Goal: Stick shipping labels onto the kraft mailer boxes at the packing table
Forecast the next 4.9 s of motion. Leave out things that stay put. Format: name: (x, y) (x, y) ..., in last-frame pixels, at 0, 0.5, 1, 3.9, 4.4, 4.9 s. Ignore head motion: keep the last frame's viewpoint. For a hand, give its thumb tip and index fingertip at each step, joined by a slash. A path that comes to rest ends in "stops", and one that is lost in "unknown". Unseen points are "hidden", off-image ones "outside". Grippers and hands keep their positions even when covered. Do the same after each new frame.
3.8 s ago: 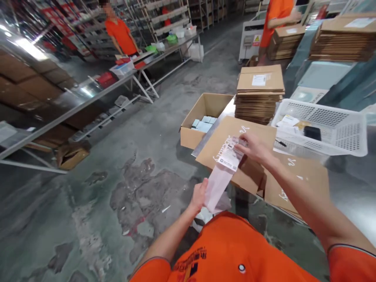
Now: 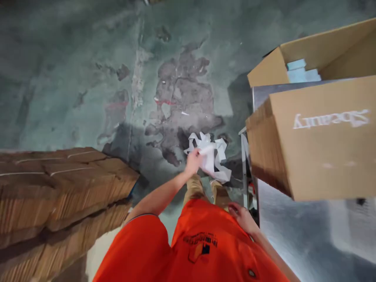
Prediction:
strip of shipping labels: (204, 152) (188, 153) (181, 154) outside outside outside
tangled white backing paper: (211, 157) (211, 157) (202, 144) outside outside outside
right hand: (229, 205)/(226, 206) (219, 166)/(220, 168) (215, 146)/(216, 144) outside unknown

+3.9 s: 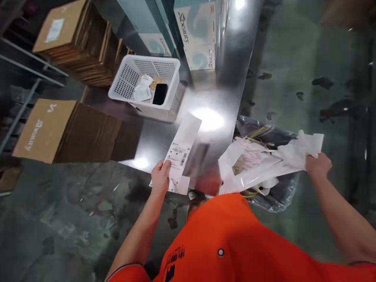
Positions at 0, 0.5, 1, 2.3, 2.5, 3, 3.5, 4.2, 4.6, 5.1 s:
strip of shipping labels: (181, 153) (180, 172) (127, 199) outside outside outside outside outside outside (18, 153)
tangled white backing paper: (267, 163) (250, 172) (210, 193) hidden hidden hidden hidden hidden hidden hidden
white shipping label: hidden hidden hidden hidden hidden hidden outside (9, 124) (39, 128) (61, 127)
left hand: (171, 160)/(169, 165) (173, 177)/(173, 180) (115, 213)/(124, 208) outside outside outside outside outside outside/(8, 150) (13, 153)/(26, 145)

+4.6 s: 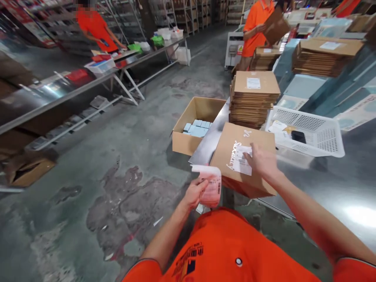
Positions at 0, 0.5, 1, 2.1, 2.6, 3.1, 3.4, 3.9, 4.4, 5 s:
strip of shipping labels: (209, 185) (222, 182) (252, 193) (213, 187) (234, 187) (260, 202) (265, 211) (246, 197) (235, 200) (236, 193)
kraft mailer box: (244, 157) (248, 158) (306, 195) (329, 191) (329, 191) hidden hidden hidden hidden hidden
kraft mailer box: hidden hidden (244, 157) (244, 157) (252, 160) (296, 192) (299, 188) stops
white shipping label: (243, 160) (244, 160) (300, 195) (288, 196) hidden hidden hidden hidden hidden hidden
white shipping label: hidden hidden hidden (237, 156) (248, 160) (292, 194) (293, 189) stops
left hand: (210, 180)/(214, 177) (225, 182)/(229, 175) (255, 185)/(247, 183) (213, 190)/(213, 193) (227, 187)/(234, 180) (263, 205)/(256, 208) (266, 210)/(257, 202) (243, 187)/(234, 194) (233, 209)/(224, 179) (231, 204)/(226, 198)
right hand: (242, 153)/(247, 148) (260, 155)/(268, 150) (322, 191)/(326, 190) (241, 146)/(242, 140) (270, 159)/(271, 152) (318, 195)/(322, 191) (272, 189)/(267, 187) (250, 175)/(249, 178) (239, 185)/(239, 190) (244, 150)/(245, 149)

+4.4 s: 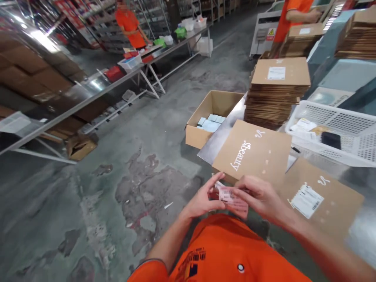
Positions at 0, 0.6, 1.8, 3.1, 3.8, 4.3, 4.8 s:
strip of shipping labels: (231, 201) (239, 195) (242, 215) (235, 205) (221, 208) (208, 188) (246, 205)
kraft mailer box: (254, 155) (254, 155) (310, 183) (323, 204) stops
kraft mailer box: hidden hidden (253, 159) (253, 159) (253, 159) (253, 159) (275, 169)
white shipping label: hidden (249, 159) (305, 182) (308, 202) (308, 202) (308, 202) hidden
white shipping label: hidden hidden hidden hidden (250, 156) (240, 159) (266, 170)
left hand: (228, 210)/(225, 178) (230, 205)/(227, 198) (238, 212)/(250, 211) (230, 206)/(224, 202) (212, 218)/(212, 214) (212, 181)/(215, 177) (238, 203)/(241, 198)
right hand: (235, 186)/(236, 191) (252, 151)/(254, 150) (323, 204)/(341, 200) (231, 204)/(230, 208) (254, 148)/(257, 150) (239, 152)/(243, 144) (300, 177)/(315, 172)

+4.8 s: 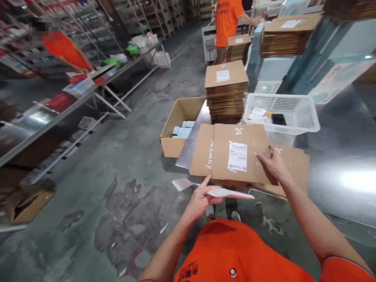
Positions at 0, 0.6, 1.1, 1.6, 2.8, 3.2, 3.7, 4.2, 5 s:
strip of shipping labels: (223, 193) (230, 198) (217, 183) (195, 179) (219, 197) (213, 190) (195, 168) (233, 193) (216, 191)
kraft mailer box: (242, 154) (282, 170) (282, 170) (282, 170) hidden hidden hidden hidden hidden
kraft mailer box: hidden hidden hidden hidden (222, 150) (222, 150) (222, 150) (280, 170) (274, 167)
white shipping label: (237, 157) (274, 169) (274, 169) (274, 169) hidden hidden hidden hidden hidden
white shipping label: hidden hidden hidden (213, 158) (275, 170) (275, 170) (275, 170) hidden hidden
white shipping label: hidden hidden hidden hidden hidden (217, 154) (218, 150) (277, 172) (273, 169)
left hand: (216, 194)/(219, 189) (234, 200)/(227, 186) (215, 182)/(209, 188) (192, 178)/(195, 182) (216, 184)/(213, 184) (210, 198)/(209, 199) (196, 174)/(199, 175) (231, 197)/(231, 202) (214, 180)/(209, 186)
right hand: (261, 154)/(271, 147) (236, 179)/(233, 179) (220, 159)/(221, 161) (209, 154)/(208, 146) (219, 184)/(221, 186) (218, 146)/(221, 143) (212, 164)/(212, 153) (295, 175)/(299, 172) (218, 167)/(219, 169)

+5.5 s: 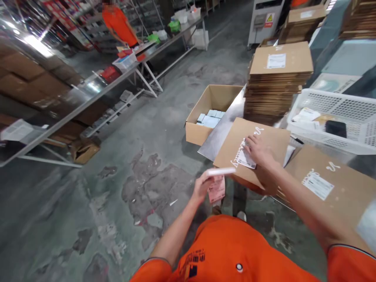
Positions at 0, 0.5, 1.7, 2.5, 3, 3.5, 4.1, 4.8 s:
strip of shipping labels: (217, 183) (255, 187) hidden (253, 197) (268, 210) (238, 194) (217, 167) (259, 197)
kraft mailer box: (253, 151) (282, 166) (354, 195) (354, 195) hidden hidden hidden hidden
kraft mailer box: hidden (235, 149) (235, 149) (274, 161) (330, 194) (330, 194) (330, 194) hidden
kraft mailer box: hidden hidden hidden (254, 154) (254, 154) (254, 154) (254, 154) (329, 193)
white shipping label: (247, 156) (280, 169) (332, 188) (332, 188) hidden hidden hidden hidden
white shipping label: hidden hidden (247, 155) (275, 165) (325, 192) (325, 192) (325, 192) hidden
white shipping label: hidden hidden hidden hidden hidden hidden (245, 156) (322, 191)
left hand: (215, 180)/(218, 176) (248, 196)/(251, 192) unknown
right hand: (246, 147)/(247, 140) (301, 170)/(311, 167) (251, 150)/(254, 148) (300, 169)/(313, 164) (290, 188)/(284, 177) (244, 177)/(243, 178) (242, 150)/(243, 143) (354, 200)/(357, 201)

